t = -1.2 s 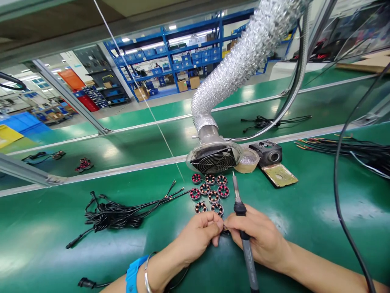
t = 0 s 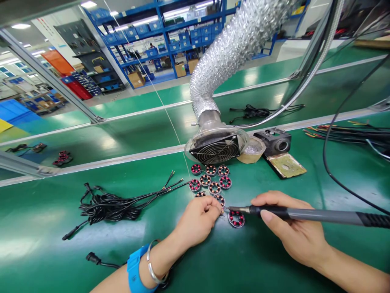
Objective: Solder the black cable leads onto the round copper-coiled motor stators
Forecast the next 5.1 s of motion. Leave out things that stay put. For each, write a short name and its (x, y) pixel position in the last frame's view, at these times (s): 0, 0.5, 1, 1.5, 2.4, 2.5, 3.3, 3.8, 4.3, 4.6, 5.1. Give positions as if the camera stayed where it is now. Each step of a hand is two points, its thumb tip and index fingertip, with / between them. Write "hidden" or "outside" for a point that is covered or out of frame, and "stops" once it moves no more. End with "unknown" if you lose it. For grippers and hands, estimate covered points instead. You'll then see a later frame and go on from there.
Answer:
grey and black soldering iron: (289, 213) (289, 223) (292, 224) (292, 224) (293, 225) (292, 224) (271, 231) (261, 231) (260, 230) (255, 224) (261, 224)
thin silver solder wire: (160, 99) (160, 100) (159, 101) (156, 103) (158, 103) (158, 103) (155, 101) (146, 105) (142, 108) (142, 108) (139, 103)
left hand: (220, 209)/(221, 216) (221, 209)/(221, 216) (221, 209)/(221, 216) (222, 208)/(221, 218) (221, 207)/(220, 218) (221, 207)/(221, 217) (228, 212)/(223, 224) (229, 212)/(224, 225) (224, 215)/(220, 224) stops
right hand: (261, 209)/(254, 205) (263, 218)/(255, 213) (265, 219)/(255, 213) (265, 220)/(256, 213) (266, 222)/(256, 215) (266, 221)/(256, 214) (245, 215)/(234, 209) (239, 220)/(228, 216) (241, 226)/(230, 220) (236, 220)/(227, 212) (242, 215)/(230, 203)

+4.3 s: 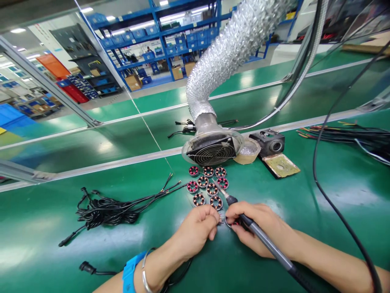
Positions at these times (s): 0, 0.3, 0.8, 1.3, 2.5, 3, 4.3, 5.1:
grey and black soldering iron: (256, 230) (252, 224) (257, 223) (294, 231) (301, 239) (255, 237) (250, 224) (301, 247)
right hand: (238, 226)/(228, 220) (233, 220)/(225, 213) (238, 215)/(227, 204) (269, 233)/(256, 226) (272, 236)/(255, 222) (235, 222)/(224, 222) (232, 216)/(224, 207) (272, 243)/(255, 231)

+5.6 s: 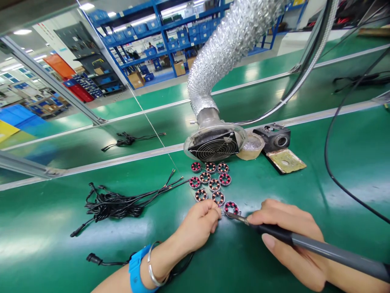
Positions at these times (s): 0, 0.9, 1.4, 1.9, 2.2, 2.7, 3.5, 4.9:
grey and black soldering iron: (294, 238) (297, 242) (299, 242) (297, 241) (298, 236) (294, 228) (315, 194) (251, 234)
thin silver solder wire: (141, 107) (140, 108) (141, 108) (141, 108) (138, 107) (134, 101) (134, 100) (144, 108)
left hand: (219, 212)/(220, 219) (219, 213)/(221, 220) (220, 212)/(221, 219) (221, 213)/(221, 221) (221, 210)/(220, 220) (224, 203)/(220, 219) (223, 202)/(220, 217) (224, 227)/(225, 239)
right hand: (268, 237)/(253, 229) (271, 239)/(256, 232) (271, 238)/(256, 231) (271, 237)/(256, 230) (272, 234)/(256, 225) (270, 228)/(254, 218) (283, 187)/(275, 178) (236, 228)/(227, 226)

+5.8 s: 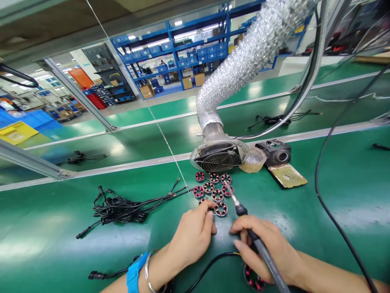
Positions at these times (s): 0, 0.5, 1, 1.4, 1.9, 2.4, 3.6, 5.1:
grey and black soldering iron: (259, 243) (245, 237) (247, 238) (247, 238) (248, 234) (250, 239) (252, 242) hidden
round stator with copper coils: (221, 209) (232, 230) (232, 232) (232, 232) (231, 230) (233, 228) (235, 232) (234, 236)
thin silver solder wire: (155, 120) (162, 118) (165, 118) (159, 120) (187, 117) (186, 115) (159, 118) (157, 93)
left hand: (213, 212)/(219, 208) (228, 227)/(222, 229) (229, 234)/(227, 233) (226, 230)/(221, 237) (225, 238)/(231, 242) (230, 240)/(232, 235) (228, 232)/(218, 231) (231, 233)/(227, 235)
right hand: (241, 240)/(235, 230) (231, 239)/(225, 221) (234, 240)/(228, 223) (239, 244)/(228, 223) (241, 239)/(229, 220) (237, 234)/(230, 220) (243, 235)/(231, 224) unknown

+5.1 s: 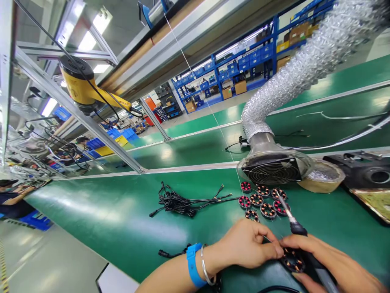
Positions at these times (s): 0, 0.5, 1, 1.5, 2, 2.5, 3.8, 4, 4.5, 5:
grey and black soldering iron: hidden hidden hidden (334, 266) (345, 252) (333, 255) (338, 257) (338, 259) (331, 254) outside
round stator with copper coils: (292, 260) hidden hidden hidden (306, 247) hidden hidden hidden (307, 245) (305, 244)
bundled black cable with connector: (204, 265) (204, 265) (204, 265) (198, 241) (206, 237) (207, 228) (209, 225) stops
thin silver solder wire: (210, 110) (193, 148) (185, 142) (215, 116) (208, 121) (220, 120) (211, 131) (215, 129) (211, 130) (215, 129)
left hand: (288, 254)/(282, 256) (186, 201)/(187, 202) (169, 205)/(166, 206) (236, 247)/(235, 252) (284, 224)/(284, 246) (287, 230)/(285, 241) (287, 237)/(283, 247) (291, 237)/(286, 247) (285, 229)/(280, 239) (283, 228)/(280, 239)

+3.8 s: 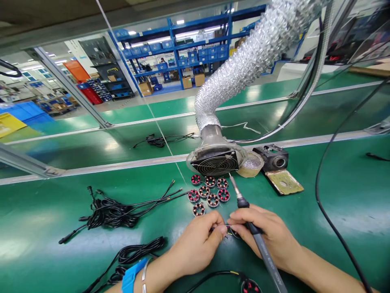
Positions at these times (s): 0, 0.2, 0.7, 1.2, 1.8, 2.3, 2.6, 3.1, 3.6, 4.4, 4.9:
grey and black soldering iron: (258, 237) (258, 239) (254, 231) (292, 223) (290, 216) (290, 225) (296, 230) (293, 230) (258, 237) (251, 237) (266, 237)
thin silver solder wire: (155, 120) (161, 118) (155, 119) (160, 118) (163, 122) (164, 122) (164, 122) (164, 122) (158, 123) (152, 122) (150, 122)
left hand: (226, 227)/(222, 237) (228, 226)/(224, 237) (225, 219)/(220, 229) (223, 218)/(221, 229) (223, 219)/(221, 229) (224, 220)/(222, 231) (224, 221)/(222, 231) (225, 219)/(222, 230) (227, 223)/(226, 232) (226, 222)/(218, 231) (223, 221)/(219, 229)
right hand: (237, 225)/(232, 221) (236, 226)/(231, 225) (247, 236)/(234, 217) (265, 217)/(253, 204) (264, 212)/(257, 212) (264, 220)/(256, 219) (268, 225)/(260, 223) (265, 225)/(255, 212) (239, 225)/(227, 219) (237, 229)/(225, 218) (248, 225)/(235, 214)

